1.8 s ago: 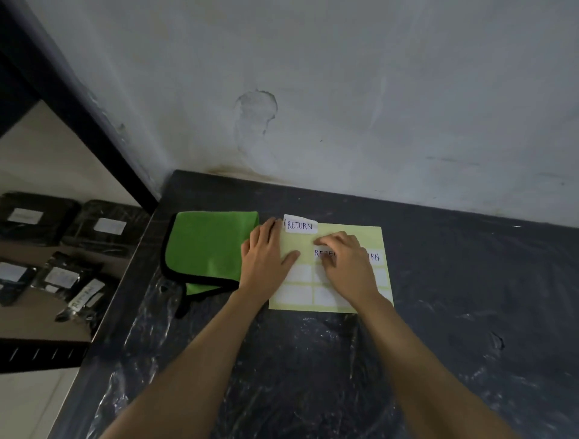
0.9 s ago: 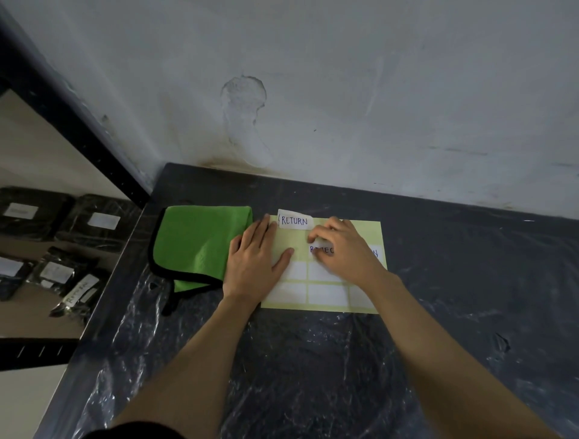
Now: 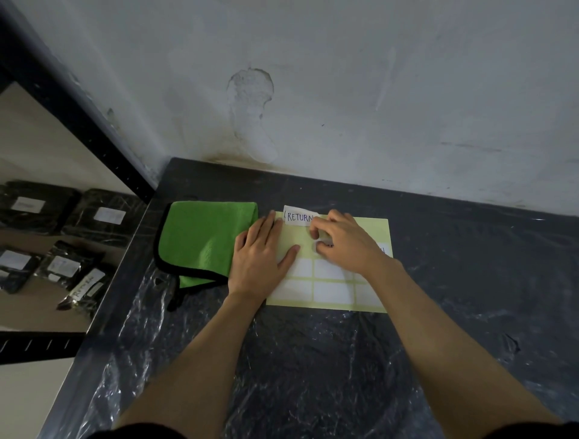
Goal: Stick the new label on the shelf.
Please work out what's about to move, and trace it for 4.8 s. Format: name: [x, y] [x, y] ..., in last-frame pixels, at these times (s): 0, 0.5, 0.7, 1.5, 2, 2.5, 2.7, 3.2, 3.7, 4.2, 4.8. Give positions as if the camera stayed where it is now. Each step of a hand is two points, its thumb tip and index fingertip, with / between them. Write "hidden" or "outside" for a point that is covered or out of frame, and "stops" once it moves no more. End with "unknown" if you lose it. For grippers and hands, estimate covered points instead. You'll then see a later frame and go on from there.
white REJECT label: [324, 246] [329, 246] [324, 246] [351, 241] [222, 397] hidden hidden outside outside outside [333, 242]
left hand: [293, 246]/[275, 221] [293, 246]/[275, 221] [294, 246]/[276, 220] [296, 246]/[279, 233] [200, 350]/[215, 346] unknown
right hand: [317, 243]/[316, 237] [321, 243]/[315, 240] [321, 238]/[318, 238] [356, 228]/[364, 226] [221, 390]/[212, 384] unknown

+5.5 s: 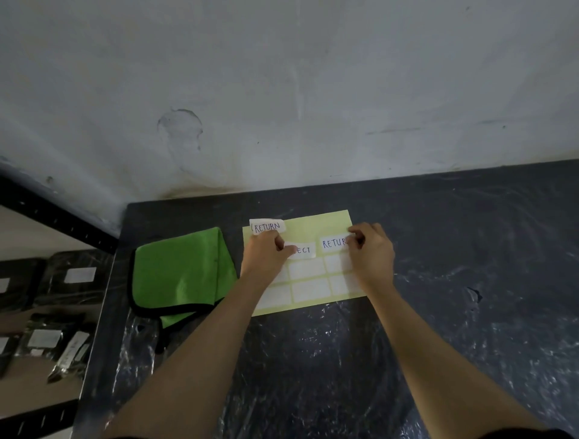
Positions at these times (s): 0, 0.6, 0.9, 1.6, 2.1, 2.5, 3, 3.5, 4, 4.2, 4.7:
white RETURN label: [336, 243] [336, 243] [336, 243] [359, 239] outside hidden outside outside outside outside outside
left hand: [294, 246]/[282, 251] [296, 242]/[275, 249] [294, 242]/[321, 218] [302, 232]/[317, 212] outside outside outside outside outside outside outside
right hand: [354, 237]/[351, 230] [358, 235]/[355, 234] [357, 235]/[355, 233] [378, 243]/[378, 244] outside unknown

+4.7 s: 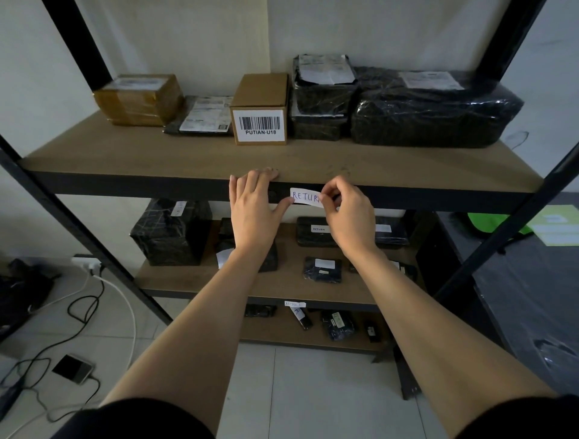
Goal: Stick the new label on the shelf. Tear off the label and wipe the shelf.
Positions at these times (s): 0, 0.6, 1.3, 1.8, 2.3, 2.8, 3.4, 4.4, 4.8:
white RETURN label: [307, 197] [308, 197] [311, 197] [312, 197] [313, 196] [313, 197] [312, 197] [314, 160] hidden
left hand: [289, 193]/[273, 169] [292, 190]/[271, 169] [292, 189]/[270, 171] [292, 190]/[271, 172] [292, 192]/[272, 172] [302, 187]/[273, 178] [287, 189]/[270, 176] [278, 298]/[274, 285] [282, 299]/[280, 286]
right hand: [322, 196]/[324, 193] [321, 194]/[325, 192] [314, 197]/[325, 191] [314, 196]/[326, 189] [330, 199]/[357, 180] [320, 187]/[356, 179] [321, 199]/[356, 180] [308, 307]/[308, 295] [298, 306]/[299, 298]

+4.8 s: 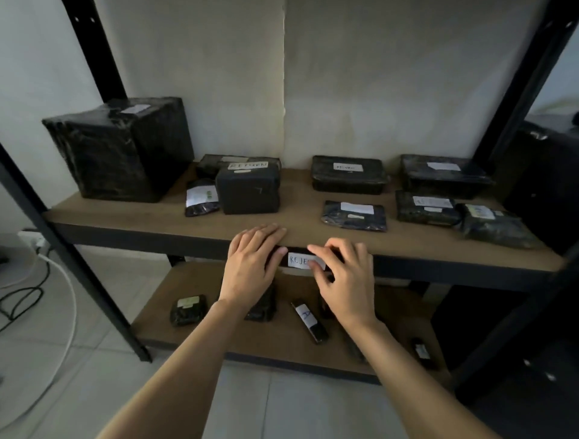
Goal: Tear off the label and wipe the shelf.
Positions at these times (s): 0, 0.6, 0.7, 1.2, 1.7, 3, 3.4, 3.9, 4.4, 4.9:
left hand: [284, 246]/[282, 229] [278, 243]/[280, 229] [275, 243]/[279, 229] [276, 245]/[278, 230] [284, 247]/[279, 227] [299, 260]/[298, 253] [297, 257]/[297, 256] [304, 259]/[302, 251] [299, 257]/[298, 260] [300, 259]/[298, 264]
right hand: [312, 261]/[315, 245] [302, 264]/[303, 251] [303, 263]/[303, 252] [310, 262]/[318, 254] [317, 263]/[315, 257] [313, 266]/[318, 257] [319, 254]/[326, 248] [314, 256]/[324, 249] [314, 254]/[322, 249] [314, 254]/[324, 244]

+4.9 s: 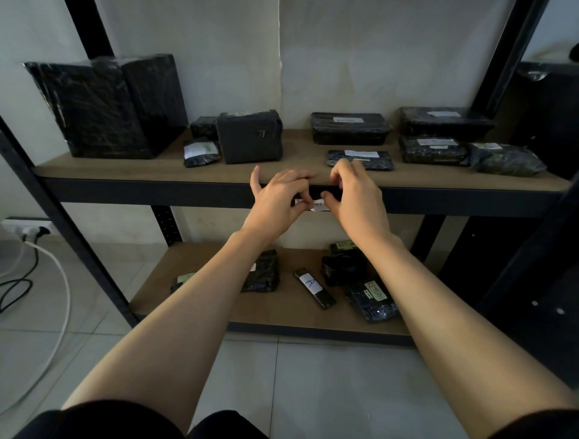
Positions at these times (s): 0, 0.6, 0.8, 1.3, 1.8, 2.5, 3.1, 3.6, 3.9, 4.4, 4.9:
worn white REJECT label: [317, 205] [316, 207] [304, 214] [295, 211] [337, 154] outside outside outside outside outside outside
left hand: [308, 200]/[306, 204] [303, 205]/[301, 207] [291, 211]/[286, 212] [285, 207]/[282, 206] [326, 154]/[331, 145] unknown
right hand: [323, 193]/[333, 180] [324, 192]/[334, 177] [325, 192]/[335, 178] [330, 198]/[330, 181] [336, 156]/[346, 133] unknown

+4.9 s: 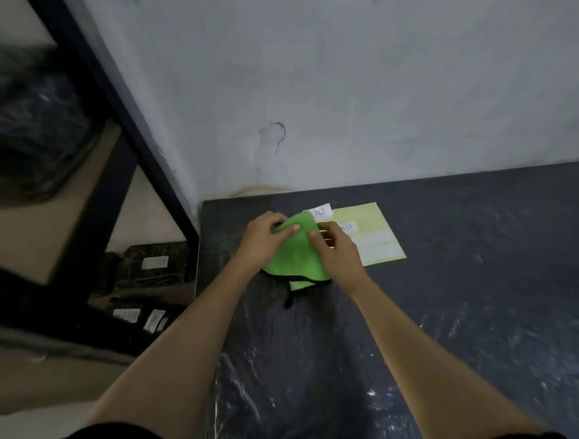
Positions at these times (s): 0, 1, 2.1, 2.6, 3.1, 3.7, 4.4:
green cloth with black trim: [297, 253] outside [36, 438] [27, 428] outside [23, 433] outside
left hand: [299, 227]/[294, 229] outside outside outside outside [0, 391]/outside outside
right hand: [309, 231]/[311, 227] outside [20, 421]/[25, 413] [15, 408]/[18, 399] [15, 409]/[19, 401] [7, 406]/[6, 399] [5, 410]/[6, 402]

